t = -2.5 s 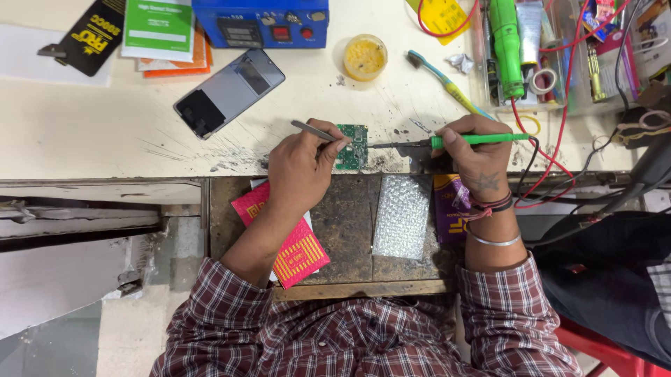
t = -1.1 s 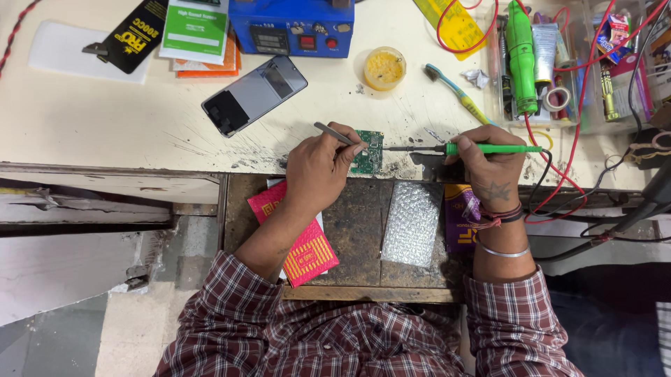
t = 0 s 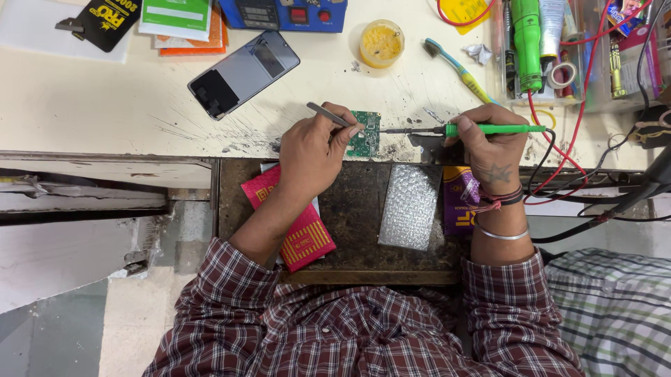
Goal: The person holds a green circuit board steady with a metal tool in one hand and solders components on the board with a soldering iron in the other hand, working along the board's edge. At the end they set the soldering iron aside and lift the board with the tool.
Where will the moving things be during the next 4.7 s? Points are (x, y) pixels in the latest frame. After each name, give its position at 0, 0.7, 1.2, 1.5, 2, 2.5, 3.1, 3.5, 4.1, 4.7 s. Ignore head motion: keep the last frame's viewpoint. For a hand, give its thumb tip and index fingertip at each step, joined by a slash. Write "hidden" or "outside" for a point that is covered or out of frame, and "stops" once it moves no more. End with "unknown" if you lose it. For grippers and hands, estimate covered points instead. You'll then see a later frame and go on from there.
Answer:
green soldering iron: (453, 130) (454, 129) (455, 123) (455, 118) (459, 115) (458, 112) (461, 109) (459, 107) (467, 111) (463, 115)
metal tweezers: (332, 116) (330, 114) (331, 106) (327, 100) (329, 97) (328, 96) (331, 91) (329, 91) (334, 95) (335, 100)
left hand: (357, 126)/(345, 118) (355, 123)/(345, 115) (358, 117)/(345, 109) (353, 111)/(342, 102) (357, 107)/(344, 99) (354, 106)/(341, 99) (357, 101)/(344, 93) (357, 100)/(344, 92) (362, 105)/(349, 97) (364, 110)/(349, 102)
right hand: (462, 119)/(459, 124) (462, 117)/(460, 122) (465, 109)/(462, 115) (465, 104)/(462, 110) (469, 100)/(465, 105) (467, 99)/(464, 106) (472, 93)/(468, 101) (471, 92)/(467, 99) (479, 96)/(475, 103) (473, 102)/(469, 110)

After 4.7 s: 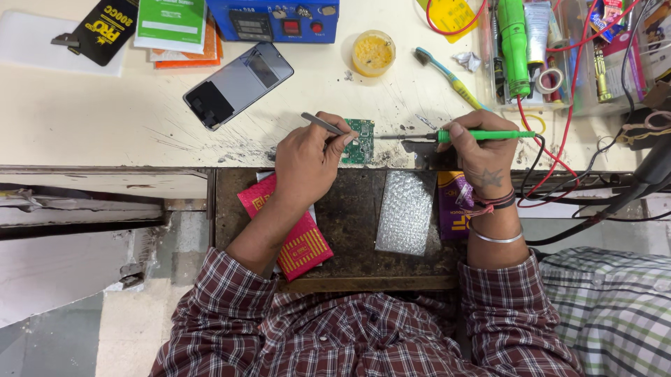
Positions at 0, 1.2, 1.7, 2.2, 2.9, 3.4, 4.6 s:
green soldering iron: (445, 136) (445, 134) (446, 141) (440, 149) (436, 150) stops
metal tweezers: (327, 126) (329, 125) (332, 130) (326, 138) stops
left hand: (354, 135)/(340, 128) (355, 134)/(343, 127) (356, 139)/(344, 132) (349, 148)/(337, 141) stops
right hand: (453, 125)/(451, 131) (453, 125)/(450, 130) (453, 131)/(451, 135) (447, 139)/(445, 143) (445, 140)/(441, 143) (443, 139)/(439, 142) (440, 139)/(437, 141)

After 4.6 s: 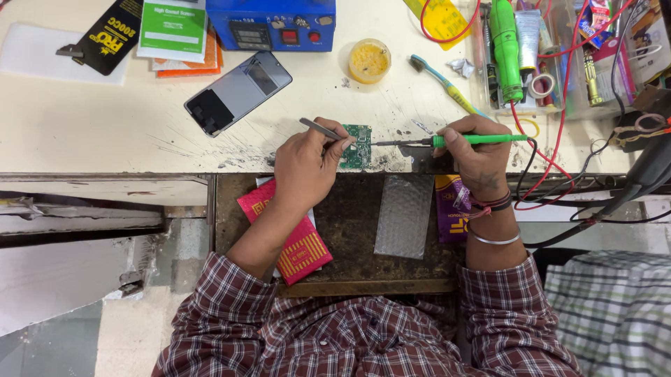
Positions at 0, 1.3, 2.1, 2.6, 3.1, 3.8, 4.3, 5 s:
right hand: (448, 130)/(444, 134) (445, 132)/(443, 136) (444, 129)/(443, 133) (445, 129)/(442, 133) (446, 129)/(443, 133) (439, 125)/(438, 131) stops

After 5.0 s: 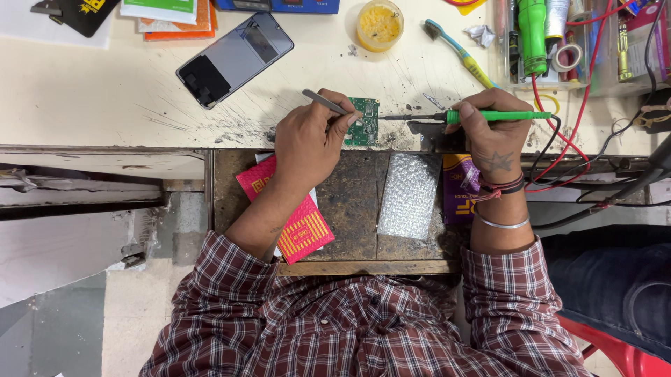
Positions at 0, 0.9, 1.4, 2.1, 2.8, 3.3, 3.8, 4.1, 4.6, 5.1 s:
green soldering iron: (454, 117) (459, 116) (463, 116) (462, 120) (461, 117) (462, 119) (467, 123) (465, 122) (462, 127) (459, 126)
left hand: (356, 113)/(343, 106) (359, 112)/(346, 104) (363, 113)/(350, 105) (363, 113)/(350, 106) (362, 114)/(350, 107) (363, 115)/(348, 107) (368, 119)/(353, 111) stops
right hand: (464, 104)/(461, 110) (468, 103)/(466, 108) (473, 102)/(469, 109) (471, 106)/(468, 112) (473, 106)/(467, 109) (474, 105)/(468, 108) (477, 111)/(472, 114) (478, 110)/(472, 112) (472, 114)/(468, 116) (471, 111)/(467, 117)

